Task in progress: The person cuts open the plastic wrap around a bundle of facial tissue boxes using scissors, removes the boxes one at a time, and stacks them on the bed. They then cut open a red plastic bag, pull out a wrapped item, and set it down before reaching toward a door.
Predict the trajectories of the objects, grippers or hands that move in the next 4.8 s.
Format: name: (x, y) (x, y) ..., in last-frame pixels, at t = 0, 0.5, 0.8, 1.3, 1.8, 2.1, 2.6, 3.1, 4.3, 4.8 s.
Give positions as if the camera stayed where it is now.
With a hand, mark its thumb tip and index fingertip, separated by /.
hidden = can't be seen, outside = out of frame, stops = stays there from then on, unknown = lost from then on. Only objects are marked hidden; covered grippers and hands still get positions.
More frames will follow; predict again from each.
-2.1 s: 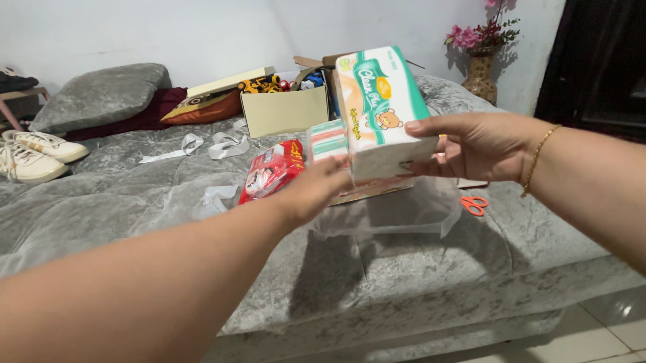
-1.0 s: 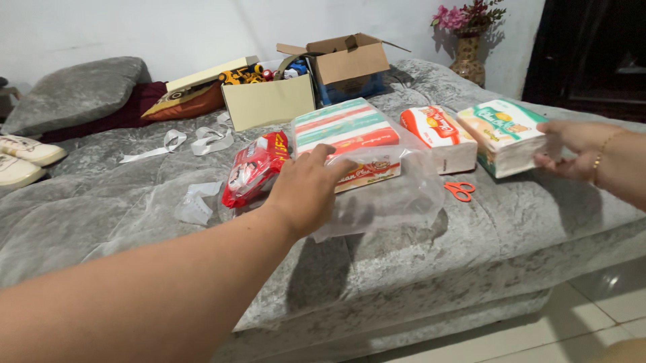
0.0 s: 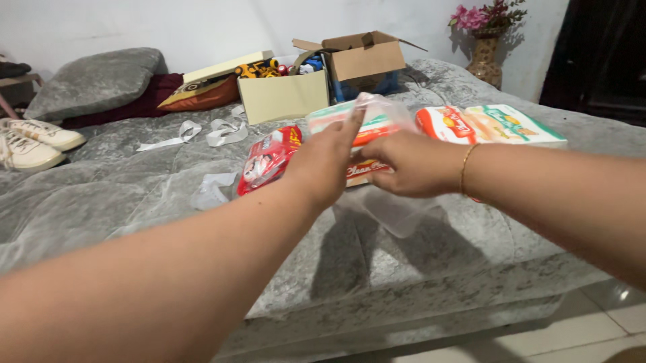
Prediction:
red and white tissue pack: (365, 156) (380, 180) (370, 184) (373, 188) (383, 90) (393, 64) (411, 78) (522, 88) (512, 107) (512, 107)
clear plastic wrap: (384, 171) (398, 185) (394, 182) (394, 182) (382, 182) (388, 178) (388, 178) (391, 184) (389, 176) (381, 170)
left hand: (342, 161)/(360, 103) (367, 170)/(391, 96) (370, 208)/(392, 130) (322, 215)/(353, 130) (331, 196)/(322, 148) (340, 89)/(346, 99) (333, 67)/(348, 90) (356, 178)/(353, 123) (337, 148)/(334, 128) (336, 125)/(334, 118)
right hand: (375, 179)/(357, 166) (373, 204)/(381, 179) (374, 218)/(370, 191) (403, 203)/(368, 178) (416, 62)/(406, 45) (430, 46)/(414, 61) (473, 40)/(445, 56) (558, 73)/(560, 99) (525, 89)/(546, 81) (378, 171)/(352, 158)

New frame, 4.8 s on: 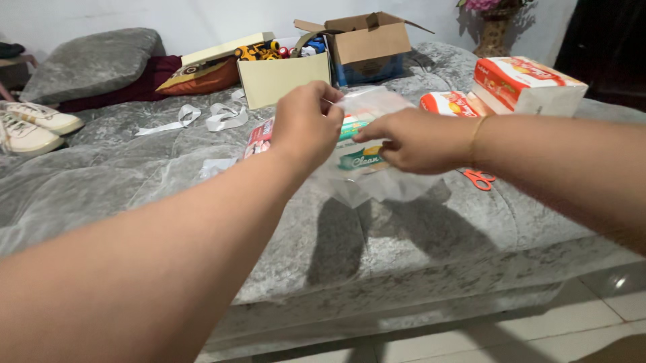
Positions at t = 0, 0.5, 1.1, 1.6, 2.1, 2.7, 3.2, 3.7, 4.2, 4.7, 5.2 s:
green and white tissue pack: (361, 149) (371, 151) (364, 169) (371, 139) (391, 31) (421, 62) (466, 93) (469, 86) stops
red and white tissue pack: hidden hidden hidden hidden (374, 152) (374, 152) (374, 152) (374, 152) (374, 152) (382, 156) (389, 159)
clear plastic wrap: (384, 156) (380, 165) (390, 170) (392, 158) (388, 143) (405, 158) (403, 157) (407, 153) (400, 157) (402, 173) (405, 163)
left hand: (338, 109)/(336, 102) (353, 114)/(350, 113) (364, 130)/(344, 112) (324, 128)/(317, 127) (318, 136)/(315, 130) (363, 147)/(325, 115) (342, 157)/(316, 124) (336, 129)/(315, 117) (342, 104)/(328, 105) (376, 129)/(360, 110) (351, 121)/(338, 147)
right hand: (380, 157)/(354, 144) (386, 168)/(362, 153) (398, 173)/(372, 169) (407, 157)/(369, 99) outside (463, 53)/(451, 70) (493, 90)/(494, 122) (491, 87)/(504, 107) (385, 134)/(364, 133) (395, 180)/(382, 169) (413, 150)/(380, 146)

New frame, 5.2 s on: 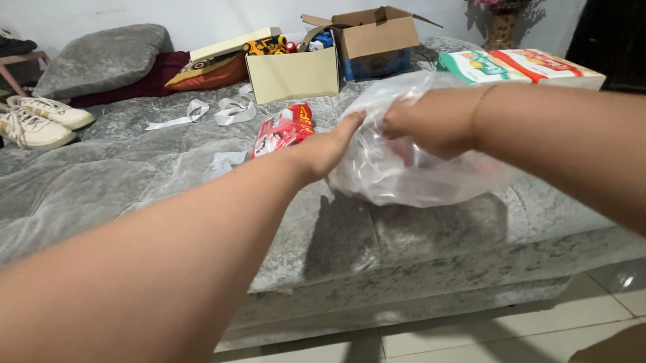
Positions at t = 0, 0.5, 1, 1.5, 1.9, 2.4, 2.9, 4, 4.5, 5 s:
red and white tissue pack: (399, 151) (427, 115) (490, 80) (533, 56) (559, 42) (552, 44) hidden (573, 34) stops
green and white tissue pack: hidden hidden (385, 141) (385, 141) (385, 141) (385, 141) (385, 141) (369, 159) (340, 138) (356, 71)
clear plastic wrap: (414, 156) (446, 142) (440, 147) (433, 158) (428, 156) (426, 158) (431, 136) (409, 150) (434, 118) (288, 83)
left hand: (360, 114)/(346, 141) (353, 142)/(362, 127) (390, 172)/(389, 165) (372, 187)/(344, 137) (367, 178)/(342, 137) (365, 180)/(340, 137) (347, 114)/(334, 128) (332, 161)/(335, 129) (310, 109)/(317, 122) (165, 99)/(161, 109)
right hand: (422, 142)/(389, 139) (463, 128)/(403, 80) unknown

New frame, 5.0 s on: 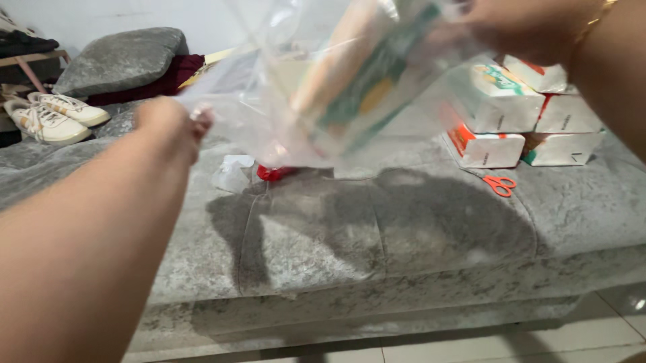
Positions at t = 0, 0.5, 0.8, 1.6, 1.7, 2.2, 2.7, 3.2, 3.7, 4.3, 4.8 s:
green and white tissue pack: (368, 81) (438, 32) (438, 53) (477, 37) (485, 41) (493, 57) (492, 61) (499, 62) (501, 61) stops
clear plastic wrap: (303, 91) (134, 70) (127, 98) (191, 145) (220, 112) stops
red plastic bag: (283, 161) (283, 161) (283, 161) (283, 161) (283, 161) (283, 161) (283, 161) (310, 134) (337, 127) (390, 144) (399, 137)
left hand: (180, 101)/(175, 110) (20, 146)/(15, 171) (60, 178)/(49, 209) (224, 175)/(151, 183) (226, 172)/(149, 156) (266, 187)/(221, 150) (312, 194)/(325, 146) (313, 165)/(315, 158) (325, 120)/(325, 118) (408, 96)/(396, 62) (379, 125)/(360, 115)
right hand: (427, 54)/(408, 41) (493, 15)/(471, 35) (487, 55)/(462, 74) (497, 36)/(497, 63) (501, 35)/(507, 62) (520, 29)/(516, 71) (515, 27)/(503, 64) (499, 59)/(501, 115) (498, 58)/(490, 93) (392, 130)/(390, 122) (483, 163)/(488, 163)

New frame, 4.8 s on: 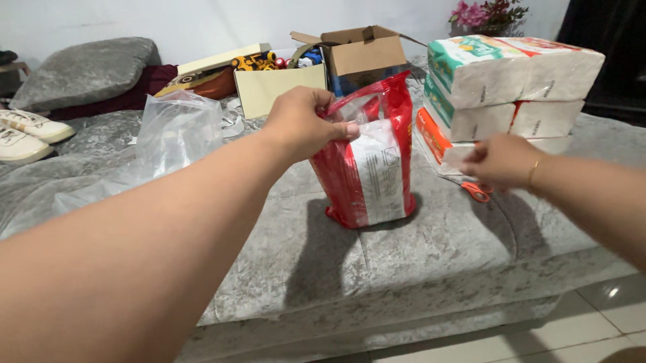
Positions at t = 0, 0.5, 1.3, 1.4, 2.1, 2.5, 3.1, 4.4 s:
orange-handled scissors: (470, 188) (469, 195) (459, 97) (458, 94) (431, 98) (424, 101) (413, 102) (431, 101)
left hand: (356, 134)/(337, 125) (350, 110)/(345, 100) (344, 107)/(368, 86) (344, 107)/(371, 87) (374, 95)/(373, 92) (378, 92)/(376, 90) (375, 96)/(375, 94) (389, 92)/(392, 93)
right hand: (461, 168)/(466, 168) (480, 207)/(487, 200) (469, 127)/(494, 98) (467, 124)/(489, 94) (441, 112)/(471, 93) (434, 118)/(462, 96) (423, 122)/(457, 96) (444, 117)/(451, 94)

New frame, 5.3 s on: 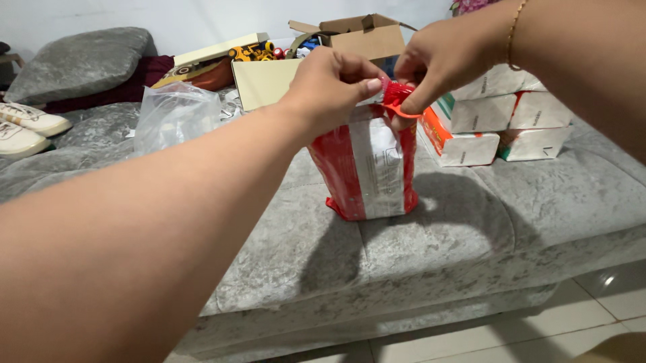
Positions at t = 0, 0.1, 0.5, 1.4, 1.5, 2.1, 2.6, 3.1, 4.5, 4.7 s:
orange-handled scissors: (397, 107) (396, 108) (400, 104) (387, 106) (384, 107) (374, 111) (363, 111) (371, 111) (428, 118) (435, 156)
left hand: (379, 85)/(381, 84) (377, 86)/(380, 85) (362, 96)/(352, 89) (371, 87)/(361, 93) (371, 86)/(362, 92) (364, 60)/(362, 67) (362, 63)/(360, 68) (302, 45)/(305, 50) (358, 142)/(344, 140) (358, 142)/(343, 142)
right hand: (402, 124)/(424, 107) (401, 124)/(423, 108) (410, 114)/(416, 103) (395, 122)/(401, 108) (394, 120)/(399, 107) (380, 128)/(420, 104) (370, 126)/(404, 106) (374, 132)/(414, 114) (425, 131)/(434, 143) (429, 167)/(447, 170)

